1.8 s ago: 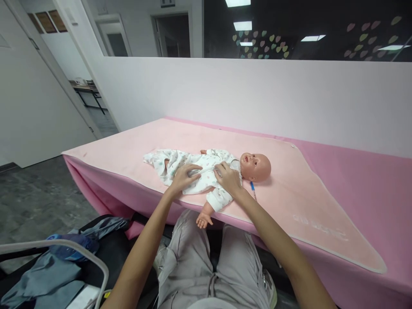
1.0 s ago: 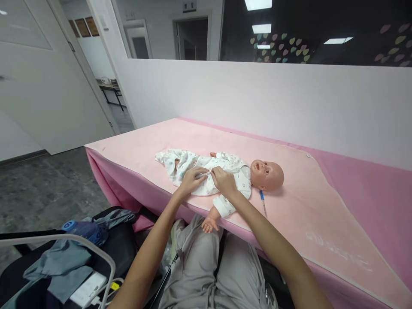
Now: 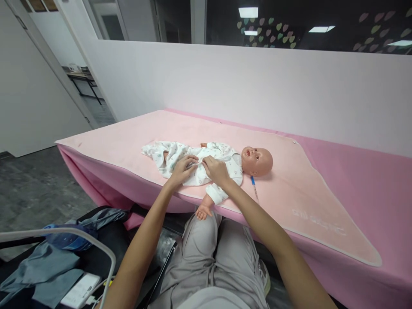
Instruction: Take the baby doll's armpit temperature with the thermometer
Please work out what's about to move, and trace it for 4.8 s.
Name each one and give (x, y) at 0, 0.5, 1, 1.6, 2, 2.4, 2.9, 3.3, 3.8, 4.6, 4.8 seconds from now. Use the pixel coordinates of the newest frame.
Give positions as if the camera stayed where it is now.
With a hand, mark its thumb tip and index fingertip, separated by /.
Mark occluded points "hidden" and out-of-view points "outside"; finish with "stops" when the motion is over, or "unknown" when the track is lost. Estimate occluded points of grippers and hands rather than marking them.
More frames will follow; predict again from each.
thermometer with blue tip: (254, 187) (254, 187) (256, 190) (259, 195) (261, 197) (388, 192) (280, 189) (253, 186) (253, 184) (253, 180) (253, 180)
left hand: (197, 165)/(199, 165) (197, 164)/(200, 164) (202, 166)/(204, 159) (210, 148)/(212, 148) (209, 149)/(212, 148) (209, 149)/(212, 149) (209, 150)/(213, 149) (200, 138)/(204, 139) (231, 159)/(231, 158) (228, 151)/(228, 155) (227, 152)/(228, 153)
right hand: (203, 163)/(204, 163) (204, 162)/(204, 162) (244, 183)/(242, 176) (268, 198)/(266, 197) (251, 187)/(252, 197) (317, 155)/(296, 175) (265, 173)/(264, 190) (254, 190)/(249, 187) (248, 164)/(240, 156) (228, 160)/(223, 151) (229, 161)/(223, 151)

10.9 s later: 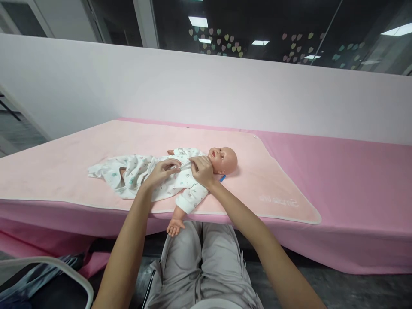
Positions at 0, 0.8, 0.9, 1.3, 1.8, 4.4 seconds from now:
right hand: (193, 163)/(188, 161) (193, 166)/(188, 164) (192, 166)/(188, 164) (192, 168)/(187, 167) (190, 168)/(186, 168) (197, 142)/(192, 147)

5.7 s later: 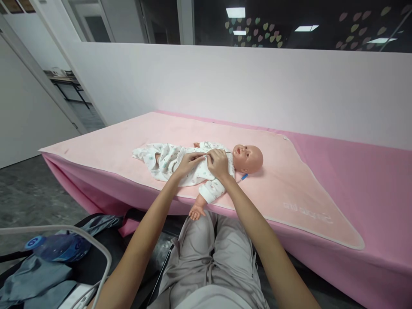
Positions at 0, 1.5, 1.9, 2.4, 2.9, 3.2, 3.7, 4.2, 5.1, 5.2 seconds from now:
left hand: (205, 158)/(208, 155) (203, 157)/(206, 158) (204, 158)/(205, 156) (190, 162)/(192, 164) (191, 158)/(191, 160) (193, 159)/(194, 161) (194, 161)/(194, 162) (192, 160)/(193, 161) (193, 151)/(200, 151) (206, 142)/(213, 142)
right hand: (208, 156)/(206, 158) (206, 157)/(202, 155) (206, 159)/(201, 158) (208, 157)/(205, 156) (209, 157)/(205, 156) (209, 157)/(205, 157) (208, 157)/(205, 157) (227, 171)/(223, 168) (243, 186)/(236, 184) (244, 180)/(239, 178)

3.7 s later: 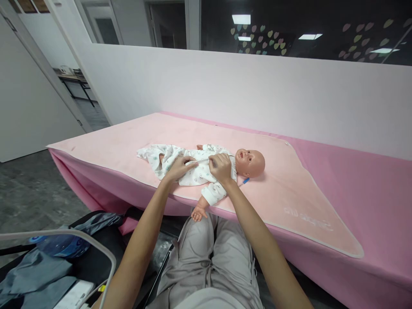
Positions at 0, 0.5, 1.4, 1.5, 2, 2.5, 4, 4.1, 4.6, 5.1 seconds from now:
thermometer with blue tip: (244, 183) (242, 184) (238, 186) (244, 181) (230, 146) (228, 149) (219, 155) hidden hidden hidden
left hand: (198, 163)/(198, 164) (196, 162)/(196, 163) (197, 154)/(204, 154) (210, 145)/(217, 145) (220, 152)/(222, 150) (223, 156)/(225, 155) (218, 147)/(218, 153) (214, 146)/(215, 147) (211, 152)/(213, 144) (210, 152)/(210, 148)
right hand: (212, 160)/(208, 160) (229, 174)/(226, 171) (245, 189)/(237, 187) (246, 184)/(241, 182) (234, 146)/(233, 142) (234, 144)/(233, 148) (220, 151)/(220, 152) stops

